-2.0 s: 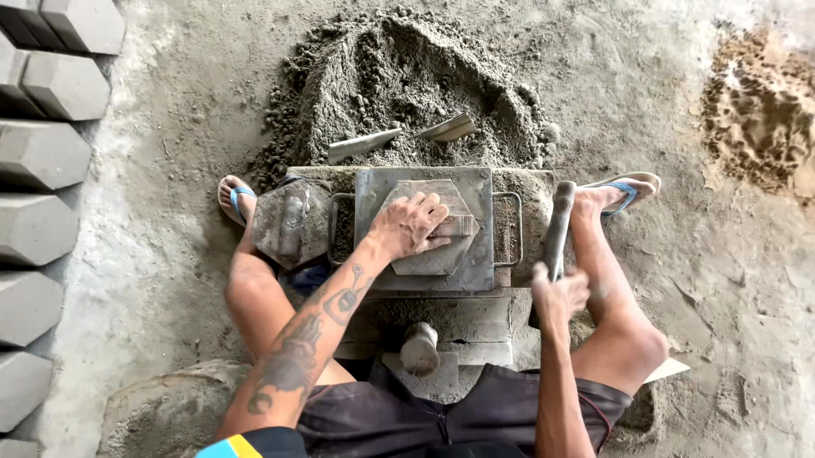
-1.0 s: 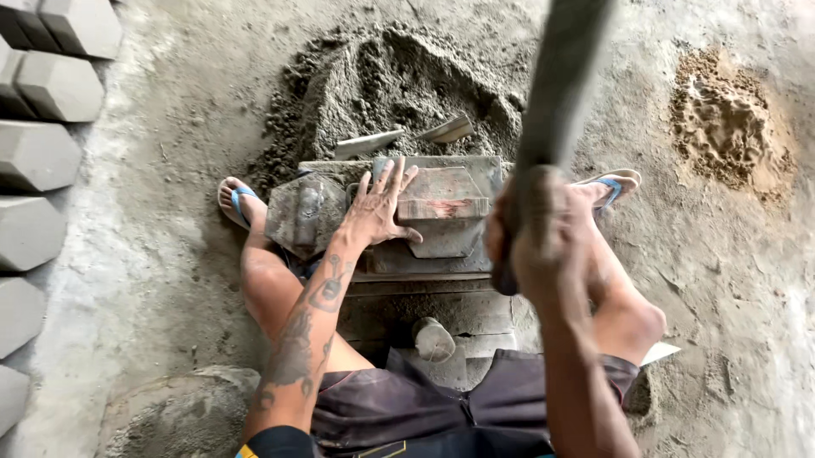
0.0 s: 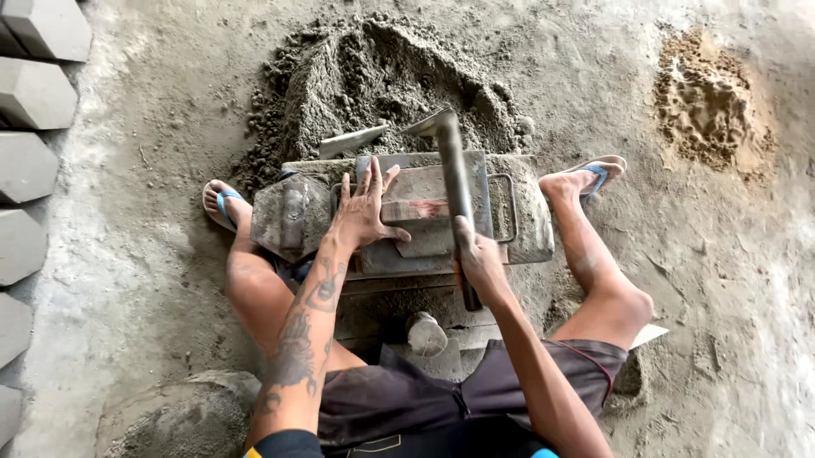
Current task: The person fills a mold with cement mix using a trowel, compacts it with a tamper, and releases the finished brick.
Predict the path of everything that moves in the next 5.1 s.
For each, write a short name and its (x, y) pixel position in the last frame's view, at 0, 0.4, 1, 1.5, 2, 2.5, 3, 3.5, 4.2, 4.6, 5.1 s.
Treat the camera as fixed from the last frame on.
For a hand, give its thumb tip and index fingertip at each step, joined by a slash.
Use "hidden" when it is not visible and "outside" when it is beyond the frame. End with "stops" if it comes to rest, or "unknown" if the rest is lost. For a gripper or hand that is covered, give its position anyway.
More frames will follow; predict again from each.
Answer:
dark metal rod: (458, 207) (459, 220) (458, 238) (440, 229) (518, 230) (499, 234) stops
hexagonal tamper with reddish block handle: (422, 210) (419, 213) (422, 215) (424, 210) (432, 206) (435, 208) (414, 195) (112, 425) outside hidden hidden
left hand: (415, 241)/(388, 161) (417, 240)/(390, 166) (406, 238)/(390, 177) (404, 237)/(392, 177) (443, 227)/(426, 172) (437, 228)/(423, 174) (404, 210)/(398, 187) (149, 413)/(122, 416) (169, 418)/(156, 424) (493, 266)/(496, 244) (681, 404)/(677, 389)
right hand: (459, 217)/(457, 256) (458, 208)/(452, 243) (457, 248)/(456, 288) (441, 236)/(435, 268) (531, 227)/(509, 261) (493, 233)/(500, 229) (440, 214)/(431, 180) (177, 373)/(137, 371) (196, 365)/(177, 348) (553, 245)/(529, 233) (709, 393)/(678, 366)

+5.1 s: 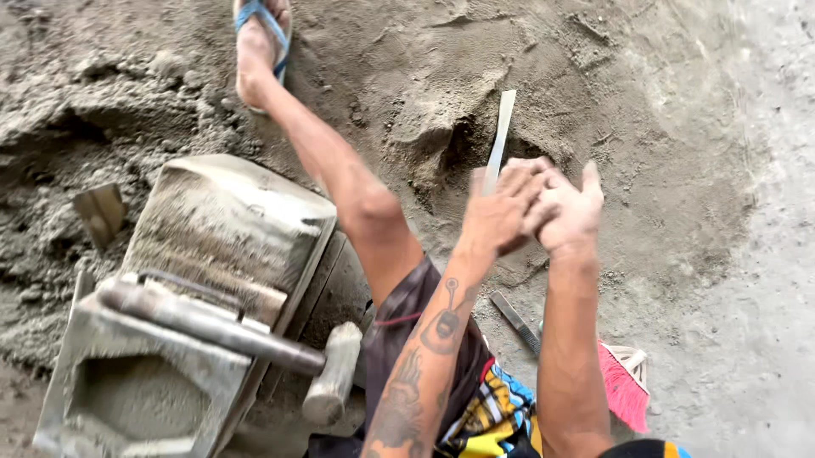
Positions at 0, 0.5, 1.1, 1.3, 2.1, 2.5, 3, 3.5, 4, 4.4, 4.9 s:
flat rectangular scraper trowel: (500, 140) (567, 162) (533, 139) (509, 203) (470, 183) (475, 170) (493, 102) (238, 259) (118, 344) (60, 404) (133, 440)
left hand: (549, 213)/(543, 186) (496, 217)/(476, 207) (483, 216)/(466, 213) (470, 204)/(454, 201) (469, 193)/(465, 196) (477, 184)/(477, 178) (335, 168)/(348, 140) outside/(26, 434) (103, 441)/(62, 424) outside outside
right hand: (570, 160)/(529, 153) (561, 173)/(572, 167) (537, 156)/(531, 150) (504, 216)/(514, 212) (465, 190)/(464, 187) (476, 186)/(477, 189) (493, 127)/(503, 126) (255, 292)/(251, 270) (157, 395)/(144, 388) (77, 452)/(100, 415) outside/(172, 438)

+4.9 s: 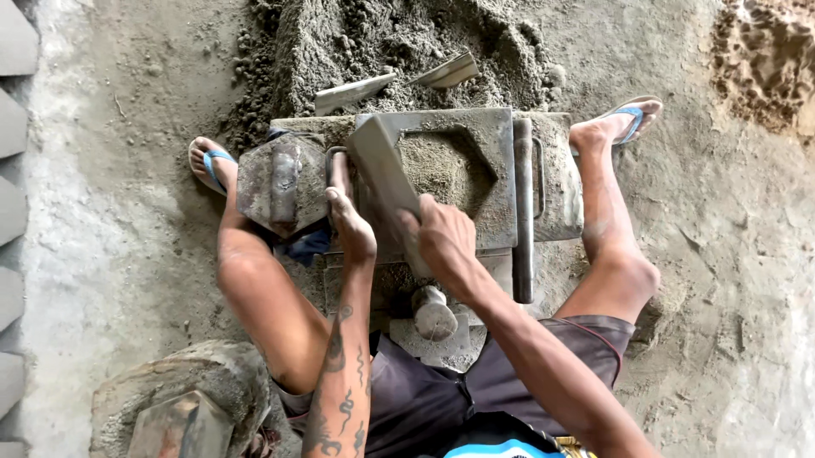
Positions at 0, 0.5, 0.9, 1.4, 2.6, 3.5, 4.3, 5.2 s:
flat rectangular scraper trowel: (391, 191) (438, 166) (457, 177) (501, 184) (493, 173) (407, 158) (466, 173) (492, 185)
left hand: (326, 192)/(332, 152) (314, 196)/(311, 152) (346, 193)/(339, 152) (372, 196)/(360, 150) (420, 175)/(408, 133) (296, 231)/(286, 151) (396, 170)/(382, 130) (408, 171)/(396, 131)
right hand: (401, 217)/(421, 222) (430, 193)/(451, 202) (451, 199)/(474, 205) (509, 189)/(513, 217) (504, 189)/(510, 224) (432, 197)/(427, 196) (467, 189)/(477, 213) (506, 195)/(508, 214)

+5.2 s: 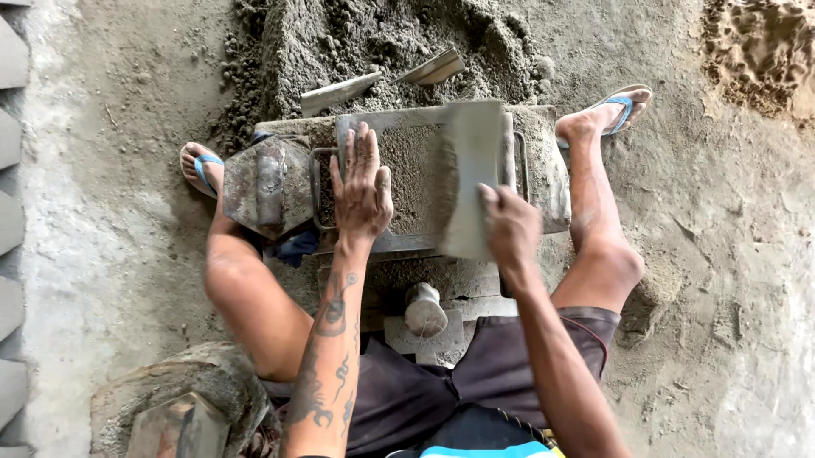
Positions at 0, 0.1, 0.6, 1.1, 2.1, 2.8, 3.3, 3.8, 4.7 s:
flat rectangular scraper trowel: (472, 179) (459, 165) (470, 178) (371, 178) (471, 173) (427, 192) (412, 177) (498, 186) (384, 161)
left hand: (384, 168)/(372, 128) (385, 168)/(372, 128) (382, 165)/(368, 126) (401, 221)/(374, 146) (380, 170)/(375, 132) (346, 169)/(341, 128) (420, 199)/(398, 129) (459, 172)/(446, 112) (388, 154)/(373, 113)
right hand: (486, 189)/(490, 208) (478, 180)/(482, 206) (475, 188)/(480, 213) (381, 196)/(406, 208) (487, 186)/(488, 212) (440, 202)/(454, 224) (423, 180)/(451, 198) (506, 191)/(513, 215) (393, 180)/(404, 200)

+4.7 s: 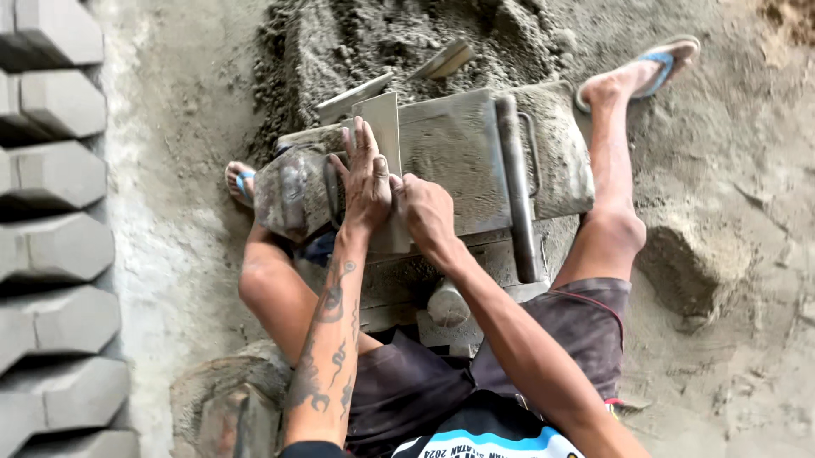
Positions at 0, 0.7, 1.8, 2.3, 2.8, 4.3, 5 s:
hexagonal metal press plate with round handle: (295, 193) (295, 193) (295, 193) (295, 193) (295, 193) (402, 157) (427, 171)
flat rectangular scraper trowel: (385, 165) (763, 279) (708, 263) stops
left hand: (386, 158)/(370, 122) (774, 256)/(758, 224) (457, 148)/(458, 97) (472, 183)/(463, 99) (303, 120)/(387, 99) (395, 169)/(392, 139) (427, 191)/(418, 157)
right hand: (395, 182)/(411, 200) (757, 281)/(746, 298) (609, 153)/(536, 135) (465, 131)/(473, 98) (395, 135)/(374, 108) (418, 179)/(422, 137) (450, 190)/(444, 153)

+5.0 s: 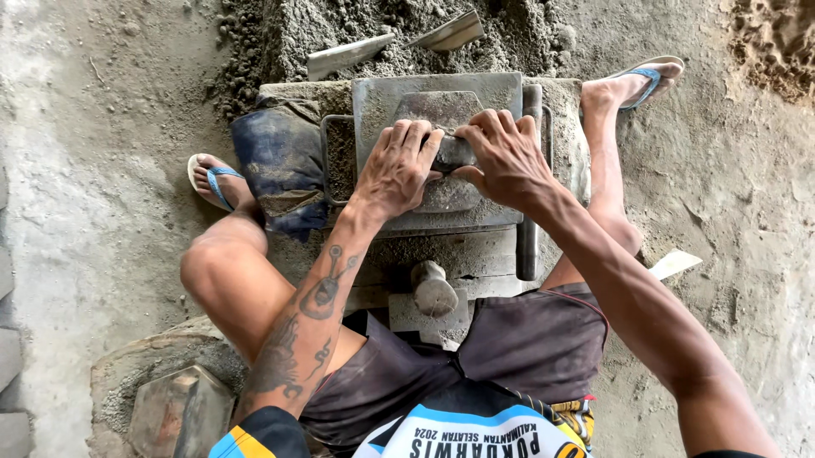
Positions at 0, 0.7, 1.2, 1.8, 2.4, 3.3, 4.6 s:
dark metal rod: (530, 178) (530, 178) (532, 186) (475, 192) (548, 129) (503, 112) (451, 208)
hexagonal metal press plate with round handle: (446, 150) (440, 147) (430, 159) stops
left hand: (438, 171)/(439, 132) (436, 174)/(435, 130) (380, 144)/(306, 137) (382, 144)/(303, 135) (314, 124)/(328, 165) (359, 130)/(311, 127) (378, 153)/(304, 130)
right hand: (462, 174)/(463, 133) (451, 177)/(454, 137) (536, 189)/(520, 212) (478, 192)/(473, 230) (493, 176)/(467, 218) (505, 167)/(475, 209) (460, 219)/(448, 262)

